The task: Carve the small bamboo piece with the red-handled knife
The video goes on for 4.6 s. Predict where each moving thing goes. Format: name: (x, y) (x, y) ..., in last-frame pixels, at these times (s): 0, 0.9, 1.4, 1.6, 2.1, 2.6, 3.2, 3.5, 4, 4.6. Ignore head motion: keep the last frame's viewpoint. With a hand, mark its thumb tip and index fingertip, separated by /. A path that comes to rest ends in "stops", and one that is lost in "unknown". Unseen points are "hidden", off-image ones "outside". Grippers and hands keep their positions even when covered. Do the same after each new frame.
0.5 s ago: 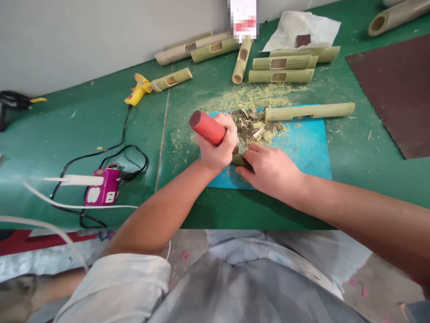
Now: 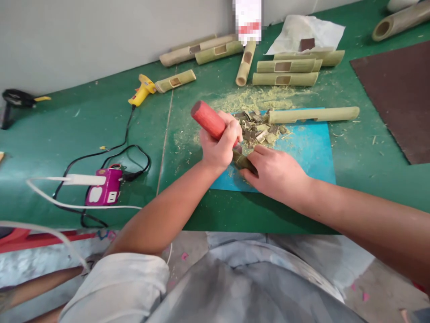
red-handled carving knife: (216, 127) (227, 134) (218, 126) (222, 127) (220, 130) (229, 133) (217, 126) (224, 128) (228, 132) (224, 128)
left hand: (238, 117)/(236, 136) (253, 127)/(240, 143) (242, 116)/(237, 137) (244, 118)/(240, 138) (242, 123)/(239, 136) (254, 127)/(243, 142) (239, 117)/(235, 140) (247, 120)/(240, 139) (251, 132)/(235, 148) (248, 125)/(239, 139)

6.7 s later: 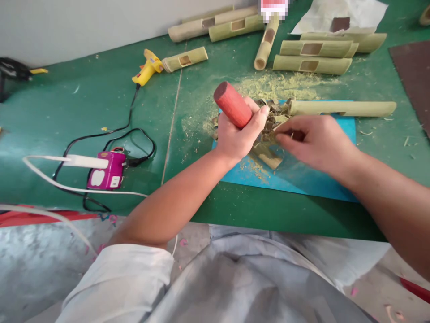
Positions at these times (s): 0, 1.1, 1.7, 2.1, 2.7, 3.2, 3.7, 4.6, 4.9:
red-handled carving knife: (241, 113) (248, 115) (245, 115) (242, 115) (239, 119) (243, 123) (237, 122) (242, 100) (244, 102)
small green bamboo piece: (261, 151) (261, 151) (261, 151) (261, 151) (264, 146) (265, 149) (267, 135) (288, 123) (286, 124)
left hand: (271, 104)/(257, 128) (276, 110)/(262, 126) (272, 111)/(261, 125) (272, 113)/(261, 124) (273, 122)/(261, 118) (275, 128)/(263, 115) (272, 133)/(258, 107) (267, 108)/(255, 89) (257, 91)/(256, 94)
right hand: (279, 138)/(272, 142) (290, 126)/(274, 117) (287, 128)/(273, 115) (272, 149)/(279, 141) (273, 156)/(282, 160) (272, 161)/(278, 151) (274, 146)/(276, 139) (317, 83)/(305, 109) (310, 88)/(301, 109)

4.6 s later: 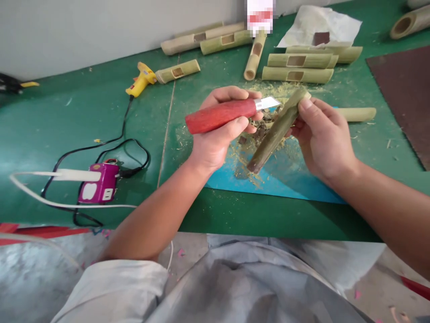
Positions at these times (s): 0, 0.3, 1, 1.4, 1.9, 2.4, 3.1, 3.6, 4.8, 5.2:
red-handled carving knife: (232, 111) (234, 112) (236, 114) (235, 114) (237, 120) (235, 118) (232, 121) (221, 113) (224, 110) (230, 116)
small green bamboo piece: (277, 131) (275, 132) (285, 139) (287, 139) (286, 140) (286, 140) (285, 141) (285, 133) (265, 136) (264, 135)
left hand: (255, 118)/(244, 100) (244, 103)/(245, 104) (249, 116)/(246, 104) (248, 115)/(244, 101) (251, 116)/(249, 116) (244, 107)/(244, 110) (246, 114)/(244, 117) (228, 99)/(232, 105) (239, 100)/(236, 99) (243, 112)/(242, 108)
right hand: (301, 93)/(293, 117) (295, 98)/(289, 117) (298, 93)/(276, 114) (297, 93)/(274, 113) (294, 96)/(274, 109) (293, 98)/(273, 110) (293, 98)/(274, 115) (299, 99)/(304, 105) (282, 116)/(285, 109) (284, 109)/(285, 110)

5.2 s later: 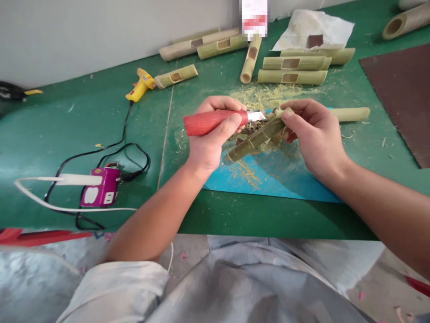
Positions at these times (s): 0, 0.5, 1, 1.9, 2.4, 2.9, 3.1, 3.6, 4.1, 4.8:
red-handled carving knife: (225, 119) (225, 124) (226, 124) (227, 145) (225, 139) (223, 141) (224, 142) (233, 138) (234, 137) (227, 140)
small green bamboo piece: (259, 137) (253, 147) (252, 154) (254, 160) (252, 159) (252, 159) (252, 159) (256, 158) (255, 161) (251, 160)
left hand: (237, 115)/(237, 111) (230, 102)/(237, 120) (236, 105)/(237, 120) (252, 140)/(249, 138) (249, 140)/(265, 118) (251, 137)/(260, 148) (254, 138)/(262, 149) (261, 133)/(249, 146) (266, 132)/(250, 144) (252, 127)/(244, 142)
right hand: (279, 111)/(280, 111) (267, 129)/(285, 144) (257, 156)/(275, 151) (262, 164)/(265, 163) (262, 164)/(265, 163) (262, 163)/(265, 162) (262, 162)/(265, 160) (262, 163)/(266, 161) (258, 164)/(260, 162) (254, 166)/(256, 162)

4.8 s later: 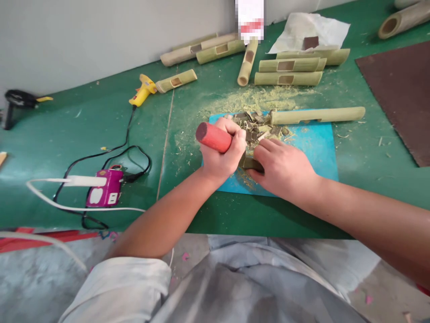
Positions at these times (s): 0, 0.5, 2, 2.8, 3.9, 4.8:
red-handled carving knife: (222, 142) (222, 141) (223, 134) (215, 130) (225, 136) (217, 129)
left hand: (245, 129)/(240, 143) (244, 132)/(238, 143) (249, 124)/(239, 143) (240, 115)/(233, 141) (252, 129)/(243, 143) (244, 118)/(238, 141)

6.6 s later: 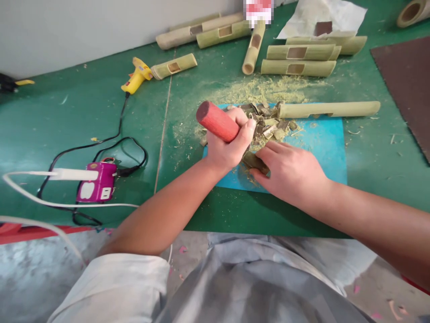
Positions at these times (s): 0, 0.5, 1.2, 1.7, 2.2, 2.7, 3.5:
red-handled carving knife: (225, 128) (224, 125) (228, 128) (230, 132) (239, 136) (233, 126) (228, 124)
left hand: (257, 121)/(244, 138) (254, 120)/(244, 134) (253, 125)/(251, 132) (262, 133)/(256, 120) (267, 133)/(253, 139) (260, 122)/(249, 137) (260, 115)/(242, 143)

